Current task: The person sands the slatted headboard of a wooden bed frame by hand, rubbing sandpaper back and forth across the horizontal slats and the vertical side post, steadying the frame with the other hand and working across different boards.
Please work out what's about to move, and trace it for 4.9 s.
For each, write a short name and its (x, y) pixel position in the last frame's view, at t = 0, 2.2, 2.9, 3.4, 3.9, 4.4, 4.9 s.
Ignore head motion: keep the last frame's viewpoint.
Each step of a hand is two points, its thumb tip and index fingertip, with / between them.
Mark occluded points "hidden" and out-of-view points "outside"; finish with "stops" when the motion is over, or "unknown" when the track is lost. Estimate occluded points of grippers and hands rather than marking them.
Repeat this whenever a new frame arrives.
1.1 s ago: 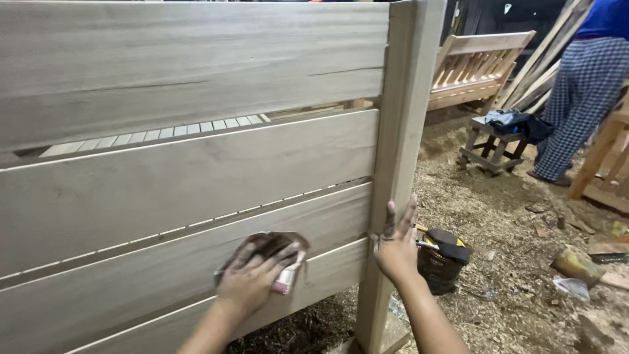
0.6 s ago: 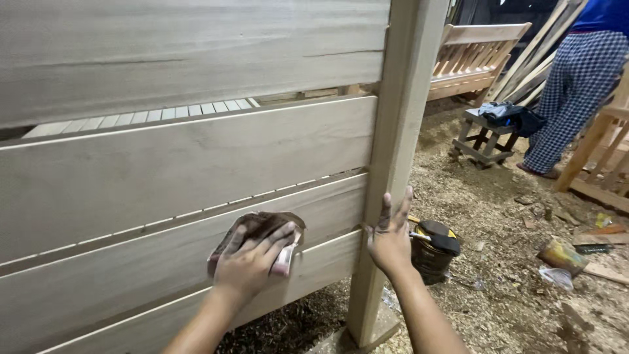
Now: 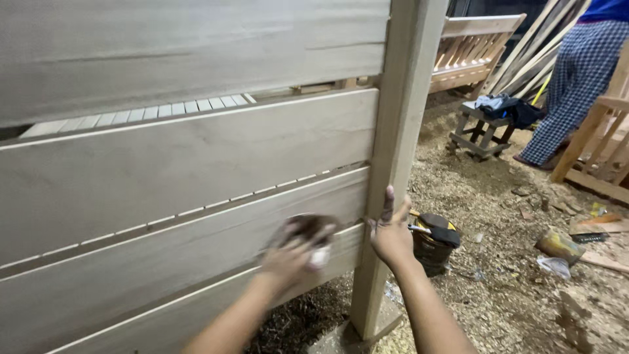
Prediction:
folded reddish-brown sandpaper: (307, 241) (180, 259) outside (161, 251) outside outside outside
left hand: (310, 256)/(327, 238) (188, 265)/(171, 238) outside (169, 248)/(164, 221) outside outside outside
right hand: (372, 220)/(395, 186) (255, 219)/(241, 194) (224, 219)/(220, 204) (218, 221)/(211, 201) (141, 262)/(116, 226) (208, 228)/(203, 199) (214, 226)/(221, 196)

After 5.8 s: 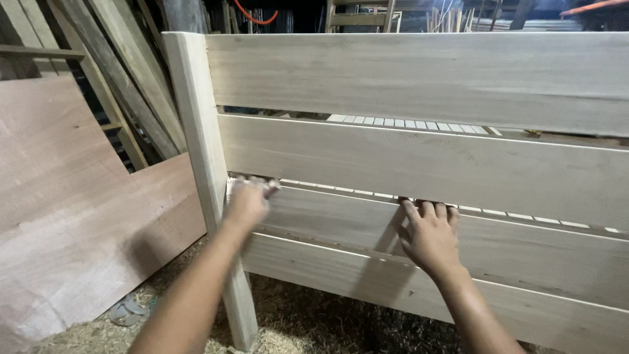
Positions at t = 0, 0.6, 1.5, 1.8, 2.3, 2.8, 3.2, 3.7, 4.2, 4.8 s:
folded reddish-brown sandpaper: (248, 190) (304, 200) (303, 203) (294, 203) (576, 253) (543, 254) (586, 262) (611, 271) (458, 212) (613, 231)
left hand: (275, 198)/(280, 194) (294, 206)/(307, 198) (317, 207)/(330, 202) (307, 213)/(316, 215) (564, 267)/(568, 253) (544, 267)/(554, 236) (608, 288)/(611, 252) (614, 287)/(625, 266) (452, 241)/(478, 226) (614, 268)/(625, 252)
right hand: (400, 229)/(405, 201) (393, 236)/(400, 200) (469, 261)/(505, 224) (467, 262)/(503, 225) (581, 287)/outside outside outside outside outside outside

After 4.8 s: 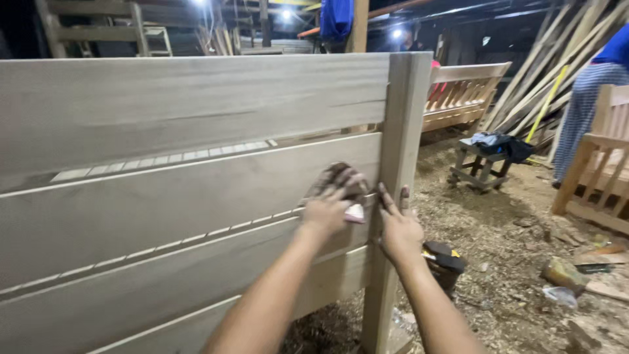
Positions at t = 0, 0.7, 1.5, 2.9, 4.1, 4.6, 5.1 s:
folded reddish-brown sandpaper: (338, 193) (251, 211) outside outside outside outside outside
left hand: (346, 218)/(348, 204) (261, 244)/(269, 223) outside outside outside outside outside
right hand: (379, 237)/(377, 203) (316, 230)/(328, 197) (272, 232)/(282, 216) (246, 209)/(241, 162) (242, 227)/(241, 180) (134, 234)/(139, 180) (109, 233)/(120, 177)

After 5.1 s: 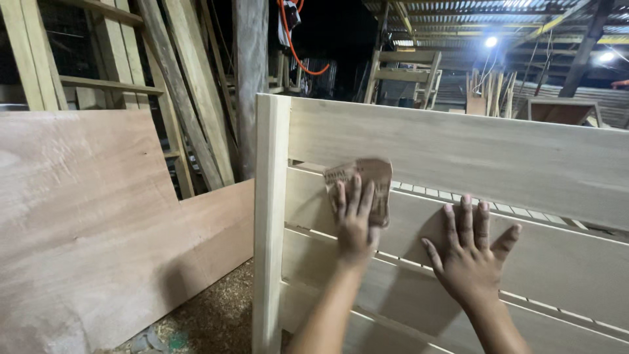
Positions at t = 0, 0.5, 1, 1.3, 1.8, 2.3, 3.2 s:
folded reddish-brown sandpaper: (360, 191) (321, 148) (310, 120) (312, 164) (354, 140) (281, 201) (283, 135)
left hand: (372, 194)/(363, 161) (334, 138)/(321, 115) (323, 148)/(311, 120) (327, 160)/(314, 137) (365, 156)/(360, 118) (300, 185)/(288, 155) (299, 128)/(290, 95)
right hand: (426, 244)/(451, 204) (405, 231)/(430, 190) (386, 215)/(404, 174) (384, 217)/(402, 177) (390, 215)/(405, 177) (357, 212)/(361, 186) (354, 213)/(357, 182)

